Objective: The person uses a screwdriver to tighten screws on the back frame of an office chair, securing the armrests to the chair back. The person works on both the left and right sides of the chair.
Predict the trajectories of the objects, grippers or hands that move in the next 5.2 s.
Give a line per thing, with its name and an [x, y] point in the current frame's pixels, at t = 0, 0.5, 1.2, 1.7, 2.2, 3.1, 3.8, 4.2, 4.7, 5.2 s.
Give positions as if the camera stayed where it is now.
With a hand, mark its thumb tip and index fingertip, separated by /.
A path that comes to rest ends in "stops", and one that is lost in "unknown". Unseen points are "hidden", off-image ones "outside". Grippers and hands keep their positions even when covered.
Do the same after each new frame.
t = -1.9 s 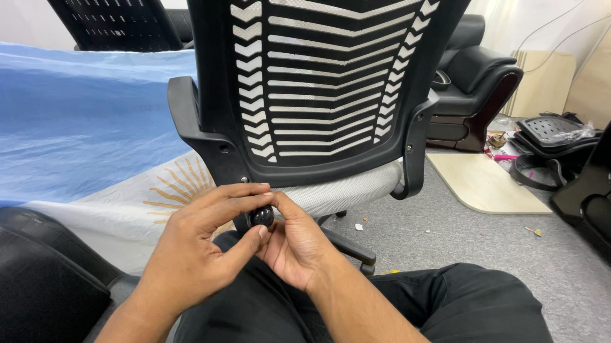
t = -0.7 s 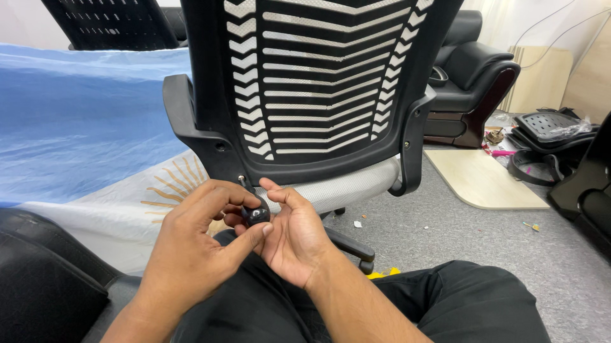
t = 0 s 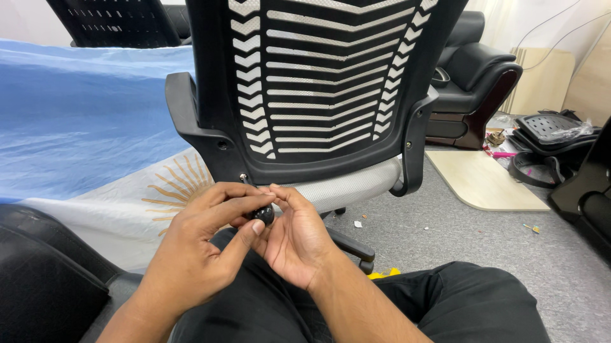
left hand: [255, 226]/[268, 198] [263, 231]/[269, 193] [265, 224]/[263, 192] [257, 228]/[264, 194] [258, 235]/[265, 199] [264, 232]/[259, 200] [265, 235]/[267, 203] [264, 228]/[243, 204] [261, 235]/[263, 197] [268, 227]/[243, 208]
right hand: [274, 185]/[254, 191] [265, 186]/[251, 187] [269, 189]/[254, 180] [274, 186]/[258, 187] [270, 189]/[252, 182] [266, 191]/[255, 182] [264, 177]/[247, 186] [265, 192]/[247, 185] [261, 182]/[243, 182] [265, 195]/[246, 184]

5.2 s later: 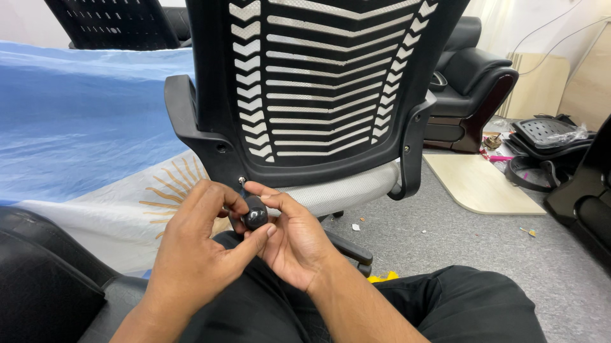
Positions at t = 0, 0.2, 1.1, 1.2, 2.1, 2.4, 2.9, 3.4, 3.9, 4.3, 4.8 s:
black-handled screwdriver: [254, 212] [257, 217] [253, 218] [254, 219] [254, 217] [255, 216] [258, 219] [255, 214] [261, 218] [260, 213] [265, 217]
left hand: [268, 229]/[243, 210] [260, 235]/[266, 200] [259, 238]/[264, 202] [260, 233]/[266, 205] [259, 237]/[261, 202] [259, 236]/[264, 201] [267, 242]/[264, 200] [263, 234]/[253, 203] [263, 237]/[270, 201] [264, 233]/[259, 200] [265, 240]/[268, 201]
right hand: [265, 197]/[246, 186] [268, 191]/[249, 190] [262, 193]/[244, 191] [264, 194]/[248, 192] [270, 198]/[249, 187] [269, 193]/[254, 183] [269, 205]/[245, 193] [277, 200]/[259, 185] [270, 195]/[254, 192] [283, 195]/[265, 184] [273, 194]/[262, 199]

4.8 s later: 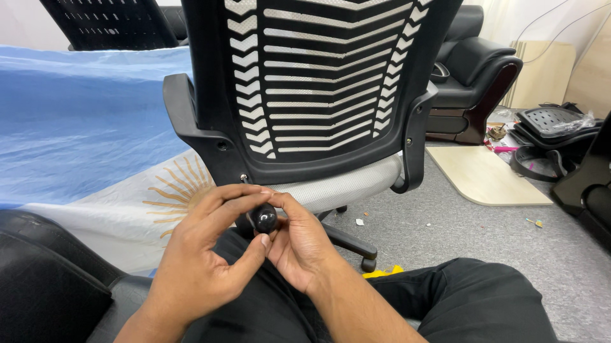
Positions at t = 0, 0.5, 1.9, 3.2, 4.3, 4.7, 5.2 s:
black-handled screwdriver: [263, 216] [264, 218] [260, 202] [250, 205] [237, 219] [241, 213] [243, 213]
left hand: [263, 239]/[264, 200] [264, 237]/[271, 203] [265, 217]/[259, 190] [255, 218]/[247, 189] [245, 227]/[234, 202] [245, 223]/[236, 194] [244, 230]/[236, 184]
right hand: [270, 192]/[259, 197] [273, 195]/[255, 192] [278, 181]/[259, 188] [265, 190]/[243, 212] [242, 204]/[241, 216] [259, 194]/[242, 217] [252, 203]/[247, 214]

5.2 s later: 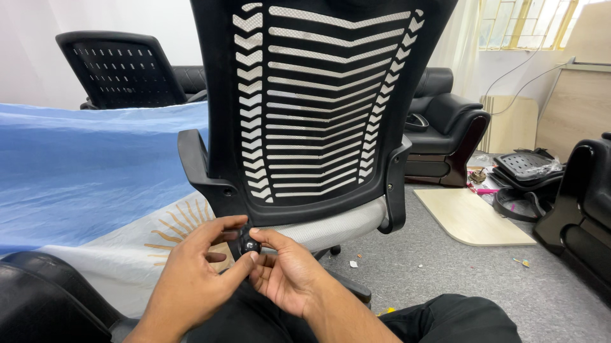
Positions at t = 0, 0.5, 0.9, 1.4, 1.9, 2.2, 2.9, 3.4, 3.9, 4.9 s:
left hand: [251, 255]/[244, 214] [258, 258]/[240, 210] [255, 260]/[242, 202] [256, 258]/[248, 204] [257, 256]/[245, 209] [258, 255]/[248, 205] [256, 256]/[247, 205] [260, 258]/[250, 203] [263, 251]/[239, 211] [264, 258]/[254, 205]
right hand: [257, 232]/[252, 242] [260, 232]/[239, 243] [250, 229]/[238, 240] [257, 233]/[247, 244] [259, 231]/[250, 244] [260, 225]/[245, 240] [257, 225]/[246, 239] [257, 230]/[244, 236] [263, 229]/[249, 240] [258, 230]/[246, 243]

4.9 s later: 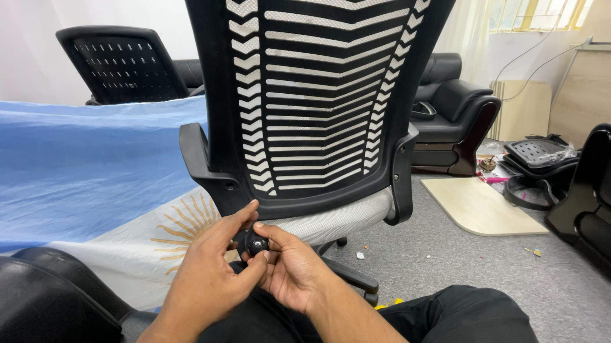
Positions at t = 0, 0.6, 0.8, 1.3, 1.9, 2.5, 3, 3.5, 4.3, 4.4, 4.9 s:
left hand: [266, 253]/[255, 199] [267, 253]/[251, 203] [267, 254]/[256, 203] [262, 245]/[246, 205] [260, 247]/[247, 205] [261, 249]/[250, 201] [263, 254]/[256, 205] [268, 250]/[249, 210] [269, 256]/[248, 222] [264, 257]/[250, 206] [268, 251]/[252, 206]

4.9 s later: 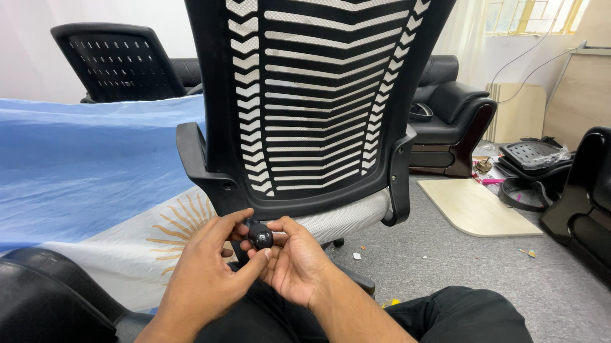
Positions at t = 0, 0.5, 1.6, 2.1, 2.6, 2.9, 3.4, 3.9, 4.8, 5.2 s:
left hand: [266, 252]/[250, 207] [263, 246]/[248, 194] [262, 248]/[252, 196] [257, 251]/[245, 195] [263, 244]/[244, 198] [258, 249]/[252, 196] [261, 245]/[245, 210] [257, 247]/[251, 206] [273, 247]/[257, 222] [266, 244]/[252, 204]
right hand: [270, 221]/[251, 235] [273, 217]/[251, 237] [260, 215]/[249, 231] [257, 220]/[245, 235] [260, 223]/[242, 233] [256, 219]/[245, 235] [264, 223]/[247, 233] [269, 212]/[250, 238] [273, 220]/[251, 237] [261, 220]/[259, 236]

